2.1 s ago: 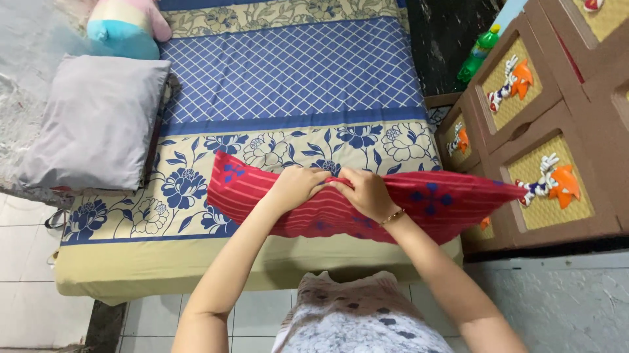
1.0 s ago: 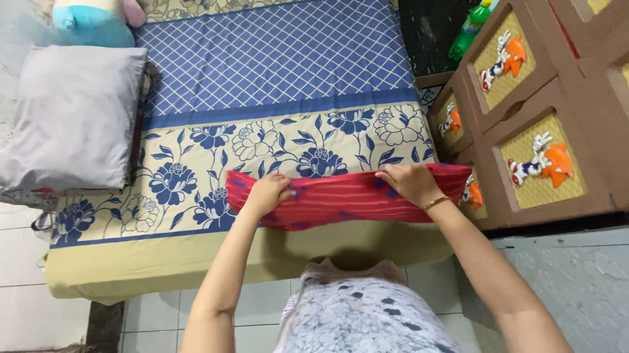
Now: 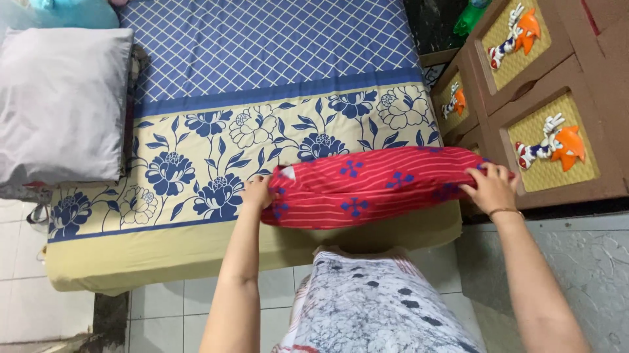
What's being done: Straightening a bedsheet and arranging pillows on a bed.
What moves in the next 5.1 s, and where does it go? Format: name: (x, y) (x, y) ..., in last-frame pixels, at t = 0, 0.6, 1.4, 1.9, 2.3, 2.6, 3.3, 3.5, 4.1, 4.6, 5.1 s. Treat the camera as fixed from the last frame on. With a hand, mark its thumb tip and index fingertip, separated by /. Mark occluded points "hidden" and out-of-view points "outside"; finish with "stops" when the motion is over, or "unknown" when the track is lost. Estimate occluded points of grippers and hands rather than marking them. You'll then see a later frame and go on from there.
red striped pillow: (378, 186) (366, 184) (347, 115) (354, 140) (342, 188) (338, 185) (334, 174) (333, 173) (329, 169) (341, 183) (332, 106)
left hand: (275, 195)/(271, 179) (254, 206)/(253, 195) (165, 55)/(170, 58) (214, 201)/(216, 198) (261, 233)/(260, 228) (276, 194)/(274, 194) (304, 185)/(300, 179) (295, 196)/(286, 187) (302, 211)/(301, 204) (263, 174)/(245, 174) (240, 147)/(232, 137)
right hand: (460, 188)/(468, 175) (482, 191)/(478, 176) (529, 33)/(543, 30) (514, 171)/(512, 170) (402, 188)/(405, 179) (309, 182)/(303, 166) (303, 181)/(297, 169) (300, 186)/(298, 172) (308, 140)/(311, 134) (413, 148)/(427, 155) (440, 109)/(437, 105)

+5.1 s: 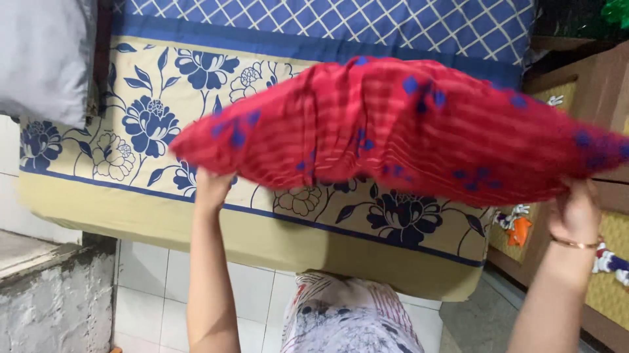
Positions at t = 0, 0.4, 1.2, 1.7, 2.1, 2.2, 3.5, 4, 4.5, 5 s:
red striped pillow: (393, 132) (362, 158) (366, 164) (364, 174) (361, 173) (361, 171) (349, 168) (363, 156) (367, 161) (368, 148)
left hand: (238, 164)/(230, 144) (235, 221)/(223, 207) (261, 204)/(269, 195) (290, 179)/(259, 168) (329, 149)/(327, 128) (291, 146)/(275, 128) (324, 217)/(310, 214) (276, 183)/(249, 174) (294, 206)/(273, 198) (302, 195)/(276, 187)
right hand: (564, 180)/(560, 169) (518, 240)/(509, 227) (495, 204)/(491, 198) (433, 161)/(454, 137) (395, 162)/(407, 135) (461, 162)/(481, 149) (384, 137)/(396, 121) (425, 199)/(452, 183) (427, 226)/(437, 215) (402, 231)/(421, 213)

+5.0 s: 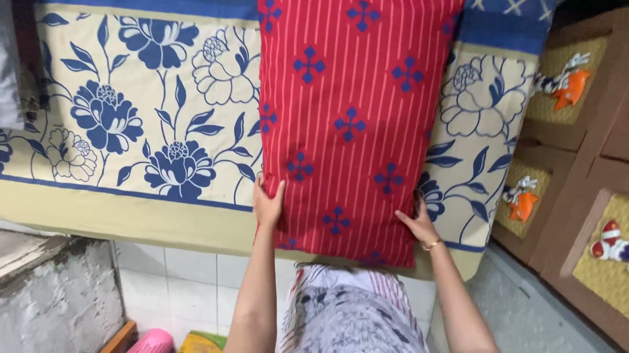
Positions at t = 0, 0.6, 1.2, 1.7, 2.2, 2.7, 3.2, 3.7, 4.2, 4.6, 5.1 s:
red striped pillow: (352, 123) (351, 119) (352, 122) (351, 137) (324, 216) (224, 319) outside outside outside outside outside
left hand: (283, 181)/(256, 175) (260, 182)/(242, 173) (276, 169)/(250, 161) (270, 149)/(263, 147) (235, 218)/(235, 204) (130, 331)/(135, 307) outside outside outside outside outside
right hand: (396, 211)/(416, 189) (428, 193)/(447, 172) (446, 167)/(468, 157) (405, 150)/(418, 139) (397, 226)/(401, 205) (293, 295)/(299, 266) outside/(145, 322) outside/(53, 342) outside/(14, 232) outside outside

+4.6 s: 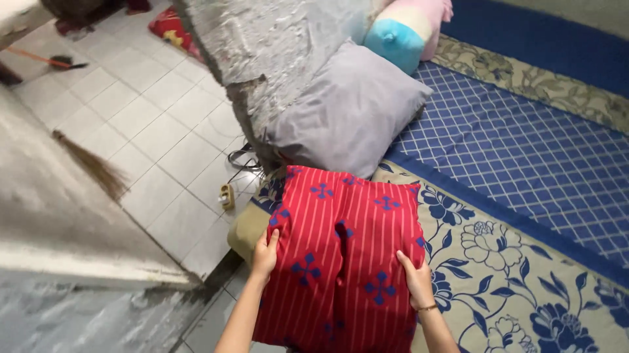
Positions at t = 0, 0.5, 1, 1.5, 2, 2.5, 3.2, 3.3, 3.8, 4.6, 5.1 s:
red striped pillow: (342, 257) (349, 115) (349, 98) (326, 107) (346, 132) stops
left hand: (274, 231)/(276, 223) (290, 60)/(286, 51) (285, 133)/(270, 146) (243, 143)/(245, 146) (311, 255)/(312, 239) (315, 230)/(314, 207) (315, 249)/(305, 220) (336, 262)/(328, 230) outside/(510, 337) outside (363, 343)/(365, 305)
right hand: (400, 254)/(404, 244) (427, 112)/(422, 113) (365, 164)/(370, 167) (337, 201)/(340, 197) (380, 267)/(383, 260) (388, 255)/(400, 240) (452, 286)/(494, 259) (487, 316)/(533, 291) outside outside outside

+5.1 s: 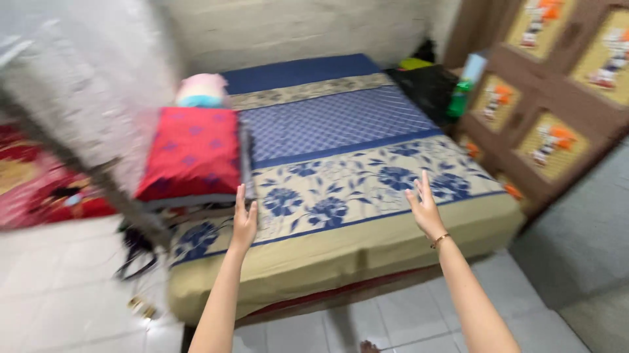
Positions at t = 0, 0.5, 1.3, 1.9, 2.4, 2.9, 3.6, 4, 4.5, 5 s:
left hand: (256, 203)/(243, 185) (135, 278)/(108, 262) (273, 199)/(259, 179) (481, 194)/(477, 168) (475, 192)/(468, 167) (342, 204)/(328, 183) (240, 293)/(210, 274) (243, 299)/(218, 282) (253, 325)/(241, 316) (228, 345)/(234, 341)
right hand: (406, 192)/(425, 170) (308, 195)/(317, 165) (439, 187)/(459, 161) outside outside (496, 202)/(510, 177) (380, 218)/(380, 185) (384, 222)/(385, 192) (357, 267)/(359, 245) (293, 296)/(295, 278)

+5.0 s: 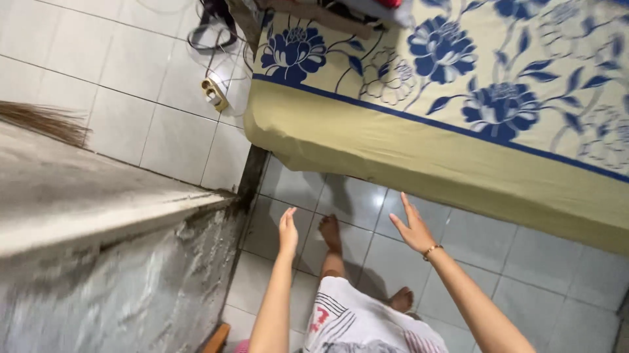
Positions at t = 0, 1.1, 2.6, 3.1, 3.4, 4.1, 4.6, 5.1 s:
blue and beige floral bedsheet: (452, 88) (452, 88) (452, 88) (452, 88) (452, 88) (406, 100) (424, 92) (438, 95)
left hand: (289, 212)/(296, 208) (334, 132)/(338, 131) (328, 119)/(340, 117) (358, 135)/(359, 132) (355, 132)/(360, 127) (399, 159)/(401, 155) (437, 174)/(438, 169) (437, 166)/(435, 164)
right hand: (391, 217)/(404, 193) (386, 141)/(382, 138) (406, 148)/(405, 147) (402, 150)/(396, 145) (418, 171)/(418, 171) (469, 190)/(468, 190) (470, 183)/(472, 181) (499, 196)/(500, 198)

